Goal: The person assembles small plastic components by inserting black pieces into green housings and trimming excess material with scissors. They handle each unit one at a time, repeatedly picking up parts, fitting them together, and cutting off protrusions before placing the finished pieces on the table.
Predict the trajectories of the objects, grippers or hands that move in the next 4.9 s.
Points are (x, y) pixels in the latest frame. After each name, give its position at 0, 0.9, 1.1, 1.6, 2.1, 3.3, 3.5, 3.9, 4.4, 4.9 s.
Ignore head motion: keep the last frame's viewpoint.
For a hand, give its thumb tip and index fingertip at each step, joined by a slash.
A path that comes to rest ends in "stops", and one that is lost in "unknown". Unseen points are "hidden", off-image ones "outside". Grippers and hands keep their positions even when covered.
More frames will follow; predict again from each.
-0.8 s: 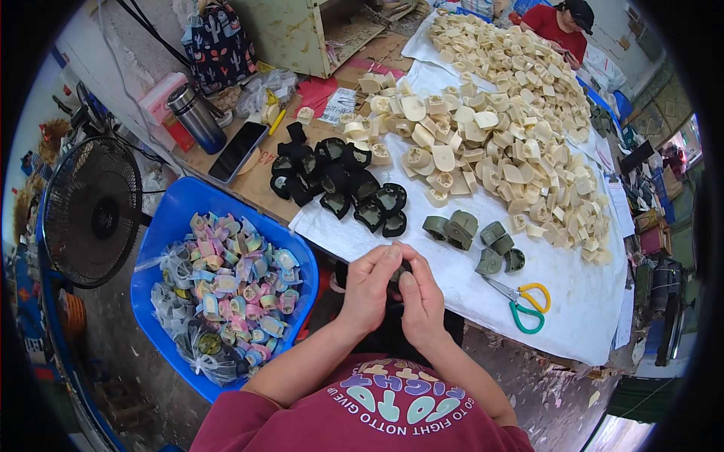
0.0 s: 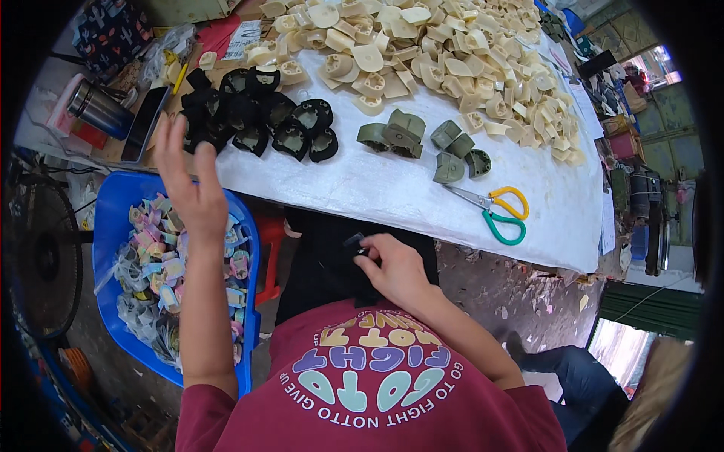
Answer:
green plastic housing: (477, 163) (477, 163) (477, 163) (477, 163) (483, 162) (389, 190) (368, 208) (355, 214) (371, 218) (367, 225)
black fabric strip: (354, 243) (383, 231) (384, 236) (510, 278) (504, 221) (469, 215) (396, 251) (397, 241) (403, 236) (408, 236)
left hand: (204, 145)/(181, 115) (377, 253)/(379, 239) (374, 252)/(378, 245) (336, 272)/(330, 273) (462, 195)/(485, 176) (382, 180)/(389, 157) (353, 208)/(362, 175) (353, 212)/(353, 171) (349, 208)/(360, 173) (376, 239)/(364, 178)
right hand: (363, 262)/(367, 250) (383, 245)/(387, 240) (389, 248)/(388, 246) (539, 258)/(527, 249) (503, 218)/(504, 218) (471, 218)/(471, 191) (400, 234)/(395, 211) (410, 239)/(400, 206) (405, 234)/(410, 179) (402, 234)/(409, 184)

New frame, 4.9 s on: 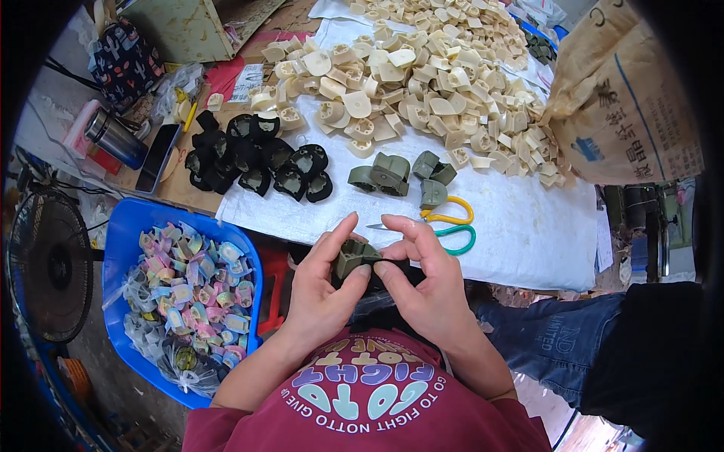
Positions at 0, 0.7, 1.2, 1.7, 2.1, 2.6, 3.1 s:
green plastic housing: (355, 259) (367, 263) (369, 267) (367, 267) (378, 278) (358, 252) (365, 272)
black fabric strip: (390, 268) (407, 252) (427, 246) (444, 259) (428, 247) (417, 241) (405, 240)
left hand: (364, 271)/(353, 217) (379, 282)/(347, 213) (382, 288)/(355, 226) (382, 288)/(353, 224) (385, 301)/(370, 239) (376, 279)/(357, 233) (372, 296)/(368, 241)
right hand: (384, 267)/(389, 222) (396, 288)/(376, 250) (408, 278)/(397, 263) (401, 273)/(401, 265) (406, 263)/(397, 256) (385, 257)/(390, 241) (393, 257)/(389, 240)

